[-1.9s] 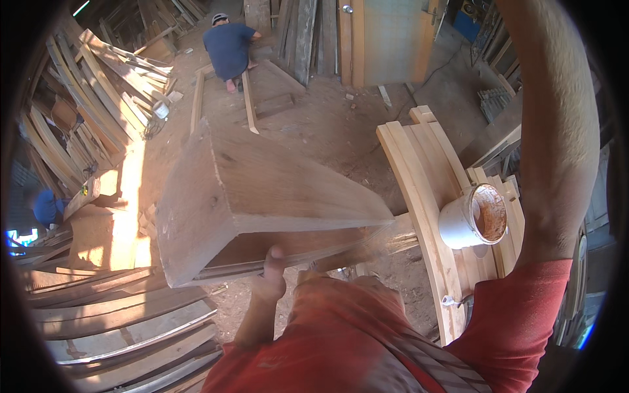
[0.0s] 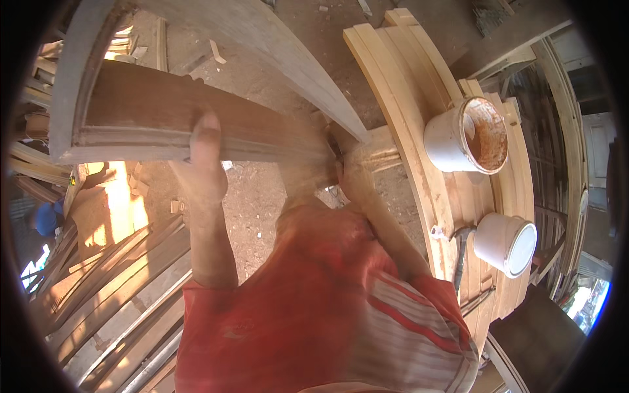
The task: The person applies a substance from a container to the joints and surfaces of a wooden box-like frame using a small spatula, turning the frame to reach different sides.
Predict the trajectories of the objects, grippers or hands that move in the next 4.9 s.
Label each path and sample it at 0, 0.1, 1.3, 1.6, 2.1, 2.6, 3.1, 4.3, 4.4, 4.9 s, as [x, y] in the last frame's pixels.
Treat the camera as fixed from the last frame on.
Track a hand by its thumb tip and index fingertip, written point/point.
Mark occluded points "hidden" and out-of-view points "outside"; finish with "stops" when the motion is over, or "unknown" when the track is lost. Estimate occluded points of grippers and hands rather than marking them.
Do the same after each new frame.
wooden box-like frame: [201, 98] [204, 95] [189, 130] [200, 143] [204, 159] [192, 144] [191, 131] [184, 126] [186, 126] [188, 116]
metal putty knife with wooden handle: [336, 150] [335, 147] hidden outside outside outside [342, 170] [345, 152] [345, 152] [337, 150]
left hand: [212, 119]/[203, 103] [215, 121]/[203, 103] [204, 167]/[197, 153] [208, 183]/[205, 172] [205, 198]/[211, 186] [204, 185]/[208, 173] [205, 173]/[193, 157] [183, 148]/[177, 123] [184, 149]/[178, 125] [184, 140]/[183, 117]
right hand: [341, 160]/[348, 155] [341, 161]/[349, 156] outside unknown

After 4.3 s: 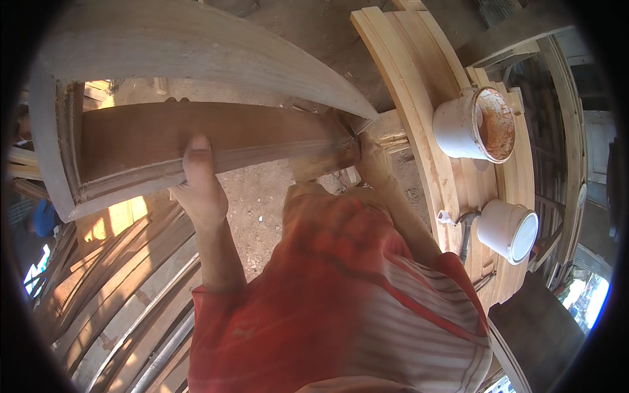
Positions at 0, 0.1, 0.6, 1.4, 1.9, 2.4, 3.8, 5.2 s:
wooden box-like frame: [192, 113] [194, 113] [196, 101] [203, 94] [215, 88] [224, 78] [247, 61] [249, 105]
metal putty knife with wooden handle: [354, 136] [354, 136] [345, 133] [351, 139] [357, 134] [358, 133] [358, 139] [375, 168]
left hand: [192, 137]/[183, 110] [193, 138]/[185, 111] [193, 128]/[190, 103] [199, 117]/[197, 90] [211, 109]/[208, 79] [219, 94]/[213, 76] [222, 78]/[225, 57] [143, 43]/[142, 42]
right hand: [352, 142]/[359, 141] [351, 142]/[358, 142] [347, 142]/[354, 139] [352, 142]/[358, 140] [354, 149]/[359, 149] [353, 151]/[358, 151] [351, 147]/[355, 144] [374, 181]/[378, 172]

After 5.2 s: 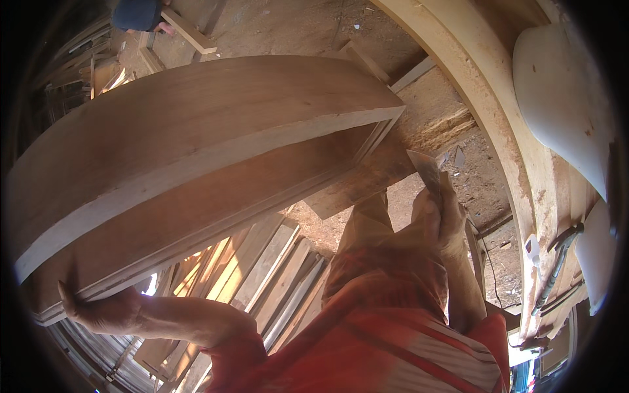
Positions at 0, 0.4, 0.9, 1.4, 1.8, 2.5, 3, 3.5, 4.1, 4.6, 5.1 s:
wooden box-like frame: [201, 172] [203, 177] [199, 183] [186, 183] [164, 205] [171, 213] [185, 187] [175, 216] [165, 239] [166, 232] [167, 220]
metal putty knife with wooden handle: [429, 175] [375, 170] [358, 158] [352, 156] [357, 151] [417, 205] [431, 196] [387, 173] [379, 171] [379, 176] [388, 171]
left hand: [61, 286]/[63, 260] [68, 293]/[66, 270] [77, 301]/[69, 282] [71, 315]/[65, 290] [73, 329]/[60, 290] [89, 353]/[68, 328] [82, 343]/[66, 323] [100, 349]/[86, 339] [104, 359]/[91, 350] [97, 359]/[79, 332] [94, 358]/[72, 319]
right hand: [429, 199]/[434, 183] [389, 202]/[394, 175] [371, 190]/[373, 152] [363, 178]/[371, 175] [365, 175]/[377, 174] [430, 229]/[428, 235] [445, 226]/[446, 220] [400, 204]/[406, 187] [393, 204]/[402, 178] [390, 206]/[398, 179] [399, 193]/[406, 166]

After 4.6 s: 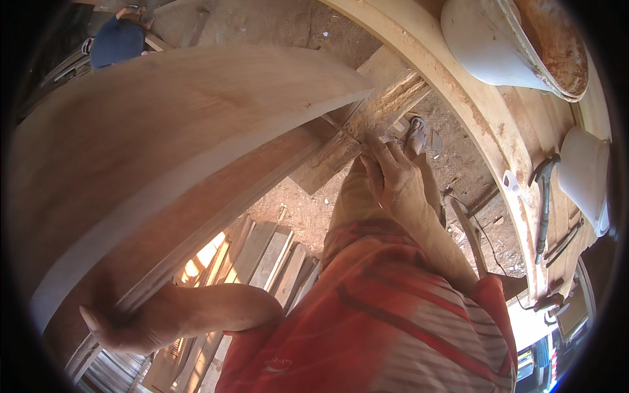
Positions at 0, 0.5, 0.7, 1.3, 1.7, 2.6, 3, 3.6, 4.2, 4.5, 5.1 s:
wooden box-like frame: [177, 177] [176, 175] [177, 177] [170, 174] [171, 174] [172, 178] [169, 166] [186, 155] [182, 139] [190, 145] [138, 200]
metal putty knife with wooden handle: [350, 135] [357, 130] [353, 130] [354, 134] [351, 136] [352, 133] [351, 135] [509, 149] [506, 127] stops
left hand: [89, 307]/[75, 280] [87, 317]/[70, 273] [90, 320]/[71, 275] [99, 331]/[72, 277] [101, 344]/[72, 290] [112, 355]/[77, 300] [102, 336]/[72, 284] [78, 265]/[64, 246] [95, 252]/[90, 219] [107, 246]/[105, 214] [148, 250]/[144, 223]
right hand: [365, 161]/[367, 135] [371, 149]/[372, 125] [365, 149]/[364, 134] [368, 152]/[366, 145] [366, 153]/[365, 135] [361, 152]/[362, 133] [360, 152]/[364, 128] [491, 176]/[494, 160] [524, 159]/[533, 152] [511, 197]/[518, 203] [510, 169]/[510, 174]

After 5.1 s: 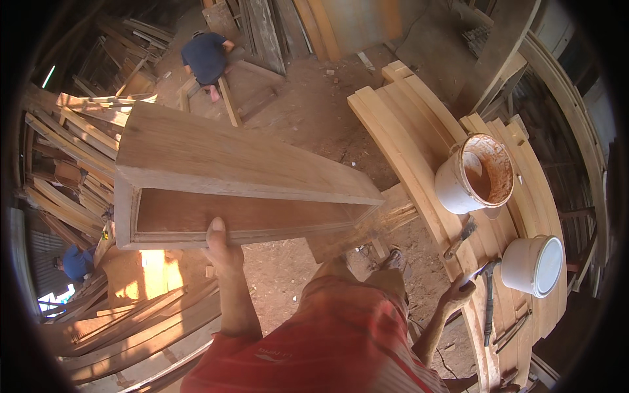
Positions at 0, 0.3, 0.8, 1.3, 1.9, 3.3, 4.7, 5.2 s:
wooden box-like frame: [236, 187] [230, 195] [233, 199] [230, 200] [227, 202] stops
small white glue bottle: [469, 279] [416, 256] [367, 227] [362, 217] [362, 214] [362, 215] [365, 219] [367, 220]
left hand: [218, 220]/[219, 204] [210, 217]/[212, 193] [208, 215]/[203, 187] [223, 222]/[202, 214] [206, 223]/[217, 203] [220, 225]/[204, 193] [207, 221]/[216, 200] [209, 225]/[216, 203]
right hand: [463, 273]/[463, 279] [413, 259]/[420, 252] [369, 233]/[373, 229] [363, 221]/[367, 216] [361, 216]/[361, 208] [362, 217]/[361, 208] [365, 221]/[367, 217] [366, 223]/[370, 220]

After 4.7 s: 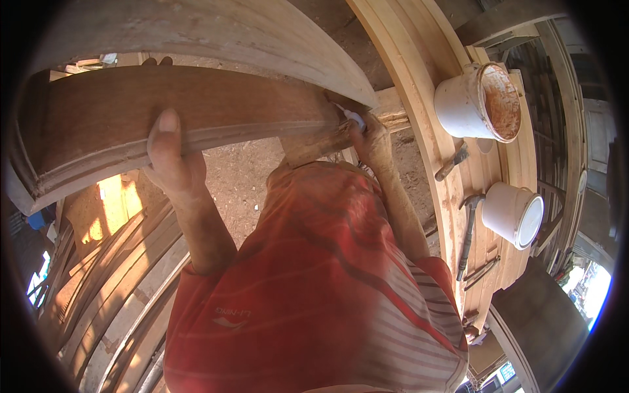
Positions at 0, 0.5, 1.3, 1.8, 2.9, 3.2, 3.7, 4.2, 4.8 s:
small white glue bottle: [355, 119] [356, 121] [357, 124] [358, 126] [360, 130] stops
left hand: [151, 115]/[167, 83] [154, 120]/[166, 87] [153, 130]/[164, 96] [159, 131]/[169, 102] [155, 133]/[166, 97] [159, 133]/[166, 96] [160, 132]/[167, 96] [155, 130]/[161, 92] [160, 126]/[166, 88]
right hand: [353, 121]/[355, 117] [355, 124]/[358, 122] [356, 126]/[358, 123] [357, 130]/[360, 127] [358, 133]/[362, 134] [358, 134]/[362, 133] [360, 136]/[363, 137] stops

